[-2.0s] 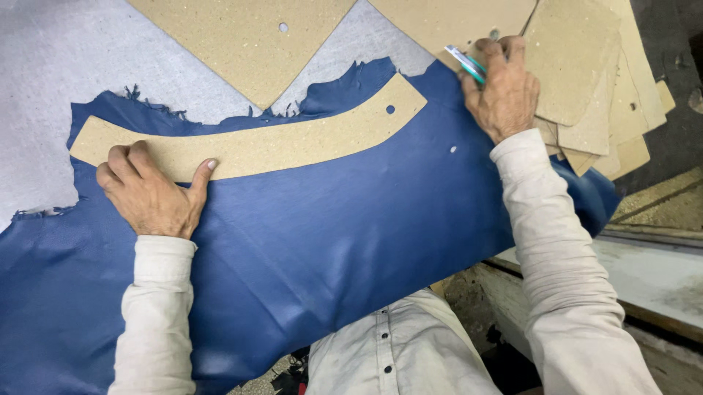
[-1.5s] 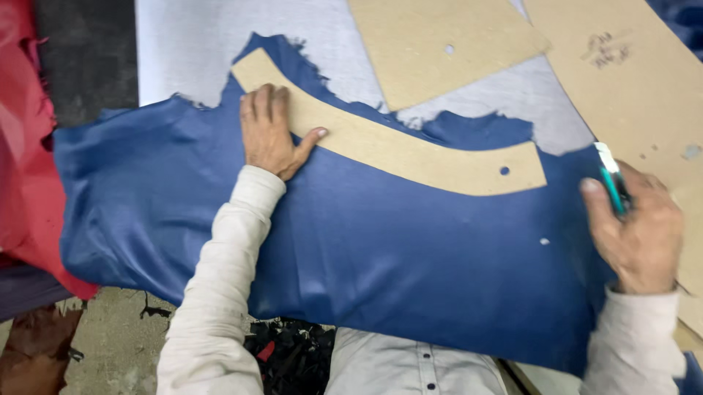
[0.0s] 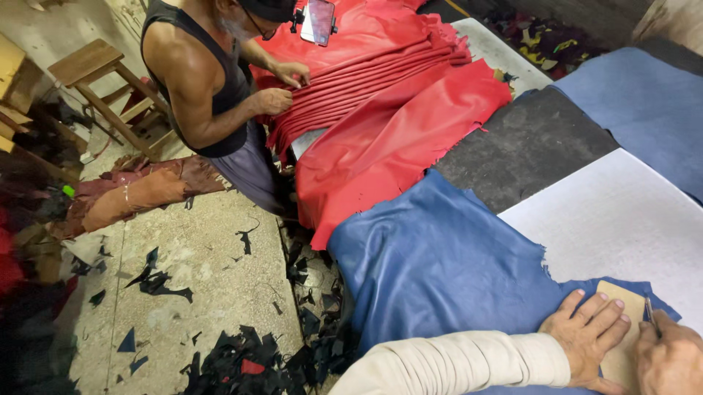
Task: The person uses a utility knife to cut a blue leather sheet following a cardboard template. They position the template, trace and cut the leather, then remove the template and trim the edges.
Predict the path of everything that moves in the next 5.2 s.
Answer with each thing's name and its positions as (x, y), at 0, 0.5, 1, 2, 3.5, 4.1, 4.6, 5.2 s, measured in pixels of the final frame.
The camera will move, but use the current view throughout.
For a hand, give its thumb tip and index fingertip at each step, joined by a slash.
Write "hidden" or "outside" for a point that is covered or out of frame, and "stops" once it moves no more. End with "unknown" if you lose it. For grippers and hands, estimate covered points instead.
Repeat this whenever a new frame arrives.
teal utility knife: (651, 316) (677, 336) outside hidden hidden hidden outside outside
left hand: (621, 390)/(627, 315) (622, 316)/(629, 270) (636, 386)/(629, 307) outside/(610, 326) outside/(593, 304) (567, 375)/(569, 296) outside/(642, 348) outside

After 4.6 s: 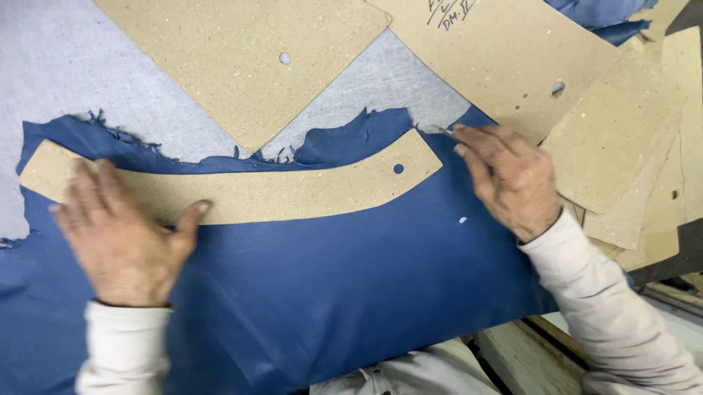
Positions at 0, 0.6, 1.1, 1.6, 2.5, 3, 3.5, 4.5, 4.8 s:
teal utility knife: (448, 133) (435, 153) (474, 192) (235, 150) (130, 42) (156, 207) hidden hidden (278, 219)
left hand: (211, 200)/(109, 160) (384, 190)/(406, 150) (378, 189)/(400, 149) (166, 183)/(89, 152) (190, 192)/(122, 159) (158, 162)/(140, 124) (160, 152)/(157, 124) (273, 199)/(315, 192) (264, 192)/(305, 186)
right hand: (458, 145)/(458, 129) (449, 177)/(440, 149) (472, 193)/(475, 176) (233, 158)/(219, 145) (135, 80)/(103, 79) (151, 209)/(140, 192) (86, 203)/(80, 190) (243, 248)/(236, 233) (292, 239)/(275, 218)

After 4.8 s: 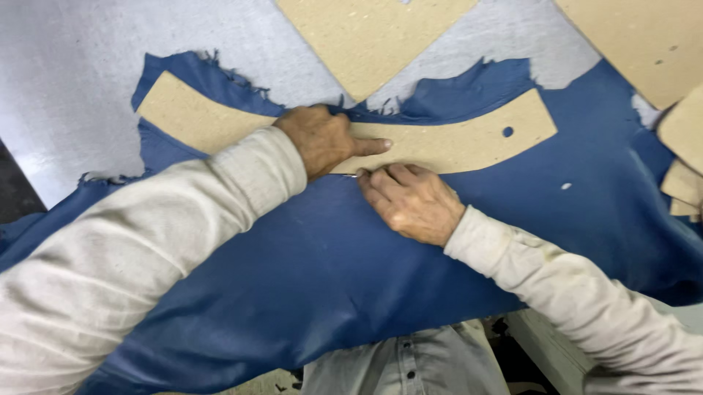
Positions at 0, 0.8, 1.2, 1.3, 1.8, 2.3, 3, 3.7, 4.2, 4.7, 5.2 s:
curved cardboard template: (354, 148) (354, 148) (354, 148) (354, 148) (354, 148) (354, 148) (354, 148) (354, 148) (326, 246) (295, 288) (295, 288)
teal utility knife: (365, 176) (543, 163) (543, 155) (546, 156) (474, 186) (352, 168) (488, 131) (656, 86) (546, 111) (545, 81) (628, 39)
curved blue leather strip: hidden hidden hidden hidden hidden hidden hidden hidden (368, 124) (348, 131) (381, 100)
left hand: (346, 148)/(386, 145) (319, 145)/(371, 145) (326, 142)/(377, 140) (329, 140)/(379, 138) (351, 133)/(394, 129) (361, 155)/(399, 133) (434, 148)/(465, 127) (410, 141)/(457, 123) (394, 280)/(418, 244) (289, 188)/(278, 157) (220, 109)/(182, 84)
right hand: (377, 197)/(363, 175) (510, 154)/(541, 123) (512, 145)/(544, 113) (515, 145)/(550, 112) (467, 187)/(473, 174) (371, 185)/(350, 169) (435, 197)/(424, 181) (617, 113)/(600, 95) (523, 115)/(550, 78) (516, 84)/(539, 76) outside

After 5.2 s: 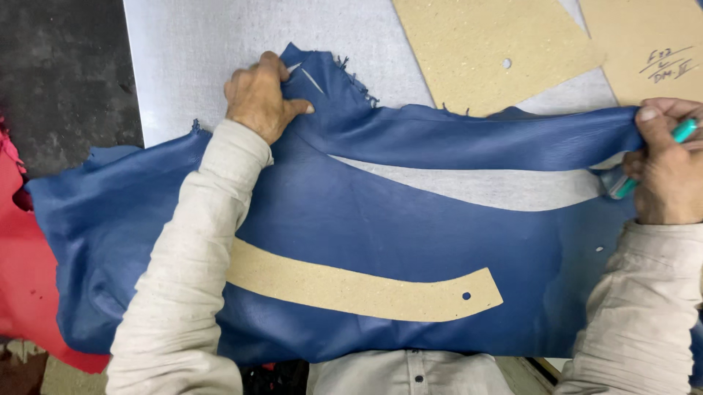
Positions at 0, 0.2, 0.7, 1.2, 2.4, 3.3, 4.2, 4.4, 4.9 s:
teal utility knife: (665, 148) (632, 176) (490, 160) (350, 144) (369, 59) (383, 45) (363, 85) (375, 86) (543, 119)
curved blue leather strip: (461, 140) (470, 138) (468, 110) (453, 128) (457, 115) (426, 121) (410, 133) stops
left hand: (312, 110)/(287, 82) (311, 106)/(300, 93) (326, 70)/(313, 65) (328, 74)/(317, 69) (319, 94)/(329, 69) (320, 114)/(309, 95) (348, 171)/(331, 124) (356, 170)/(331, 113) (391, 192)/(369, 122)
right hand: (648, 108)/(656, 114) (645, 102)/(650, 105) (617, 80)/(633, 64) (363, 161)/(357, 143) (332, 77)/(339, 42) (349, 55)/(364, 49) (340, 91)/(354, 88) (358, 107)/(371, 97) (514, 144)/(523, 126)

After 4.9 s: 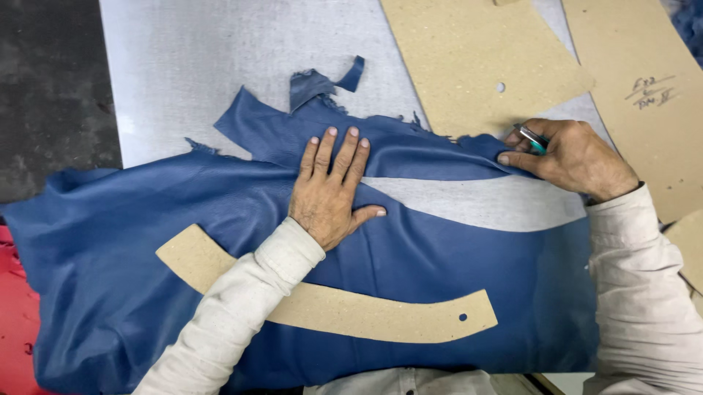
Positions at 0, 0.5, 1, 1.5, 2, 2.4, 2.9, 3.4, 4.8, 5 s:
teal utility knife: (533, 140) (539, 179) (588, 190) (508, 195) (537, 125) (527, 132) (540, 121) (497, 219) (496, 172) (470, 167)
curved blue leather strip: (401, 151) (381, 149) (382, 151) (372, 152) (397, 159) (394, 161) (390, 160) (402, 169) (416, 165) (416, 165)
large cardboard pattern with a hole: (478, 57) (478, 57) (478, 57) (478, 57) (478, 57) (478, 57) (478, 57) (473, 68) (499, 51) (499, 51)
left hand: (385, 213)/(363, 142) (428, 214)/(425, 149) (420, 204)/(429, 172) (452, 226)/(457, 182) (480, 240)/(494, 187) (506, 248)/(512, 179) (487, 226)/(497, 171) (418, 144)/(443, 107) (389, 192)/(376, 148) (324, 176)/(303, 131)
right hand: (505, 164)/(513, 146) (508, 191)/(531, 166) (557, 185)/(559, 179) (472, 206)/(493, 180) (501, 137)/(512, 120) (496, 142)/(507, 129) (515, 129)/(535, 107) (485, 210)/(486, 193) (499, 182)/(501, 167) (466, 171)/(468, 155)

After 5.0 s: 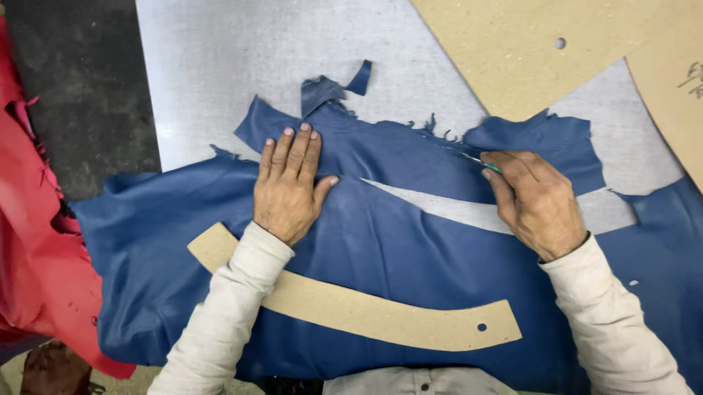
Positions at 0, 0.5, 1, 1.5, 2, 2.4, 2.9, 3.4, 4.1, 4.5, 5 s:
teal utility knife: (489, 167) (330, 128) (322, 119) (429, 150) (438, 163) (440, 164) (439, 164) (433, 170) stops
curved blue leather strip: (417, 161) (417, 161) (417, 161) (396, 164) (376, 149) (370, 156) (398, 169) stops
left hand: (341, 177)/(320, 134) (311, 146)/(307, 121) (312, 145)/(309, 126) (316, 138)/(307, 121) (336, 69)/(329, 59) (345, 86)/(329, 67) (343, 92)/(326, 71) (338, 92)/(325, 74) stops
right hand: (484, 171)/(486, 155) (339, 138)/(332, 123) (334, 129)/(322, 116) (415, 153)/(417, 138) (419, 172)/(431, 147) (420, 173)/(430, 148) (420, 174)/(429, 146) (414, 179)/(421, 152) stops

